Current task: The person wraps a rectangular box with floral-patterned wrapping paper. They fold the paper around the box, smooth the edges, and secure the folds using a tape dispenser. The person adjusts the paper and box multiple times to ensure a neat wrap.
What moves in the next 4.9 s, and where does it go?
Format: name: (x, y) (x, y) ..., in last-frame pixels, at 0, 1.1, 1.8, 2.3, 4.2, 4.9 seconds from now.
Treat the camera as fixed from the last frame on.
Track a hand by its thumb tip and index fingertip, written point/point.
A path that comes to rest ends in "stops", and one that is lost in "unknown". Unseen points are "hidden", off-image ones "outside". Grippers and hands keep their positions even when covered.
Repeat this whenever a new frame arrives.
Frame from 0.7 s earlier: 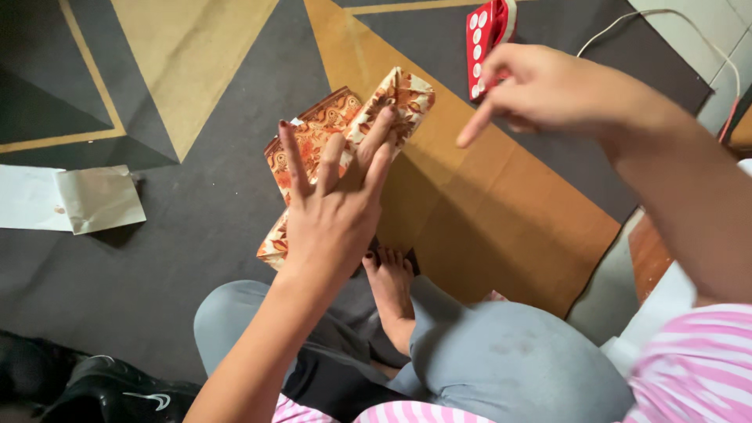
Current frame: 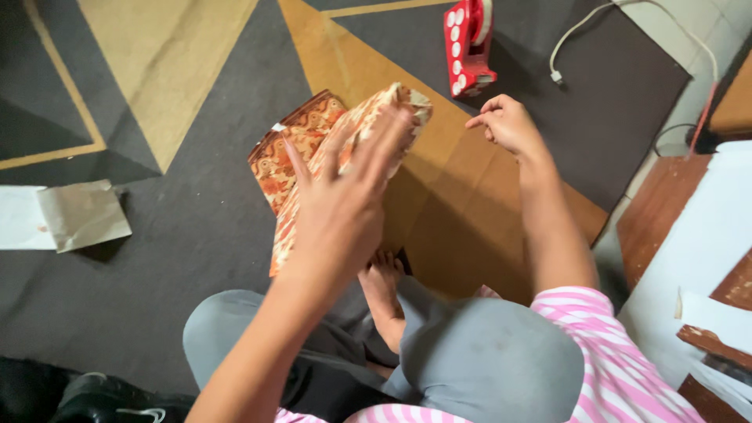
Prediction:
box wrapped in floral paper: (335, 162) (245, 117) (265, 68) (301, 17) (326, 43) (328, 43)
left hand: (362, 191)/(400, 114) (226, 146)/(225, 138) (283, 149)/(299, 106) (312, 89)/(333, 14) (330, 81)/(327, 7) (327, 86)/(327, 12)
right hand: (484, 118)/(483, 113) (497, 72)/(499, 70) (507, 78)/(512, 76) (493, 94)/(506, 93) (375, 32)/(392, 24) (392, 66)/(403, 64)

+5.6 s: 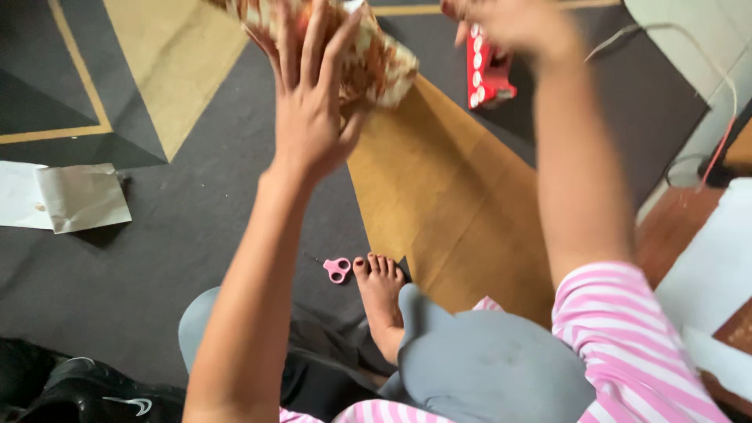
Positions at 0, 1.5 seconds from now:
box wrapped in floral paper: (331, 45) (305, 167)
left hand: (363, 100)/(350, 16) (248, 221)/(211, 176)
right hand: (448, 17)/(450, 49) (425, 197)/(426, 49)

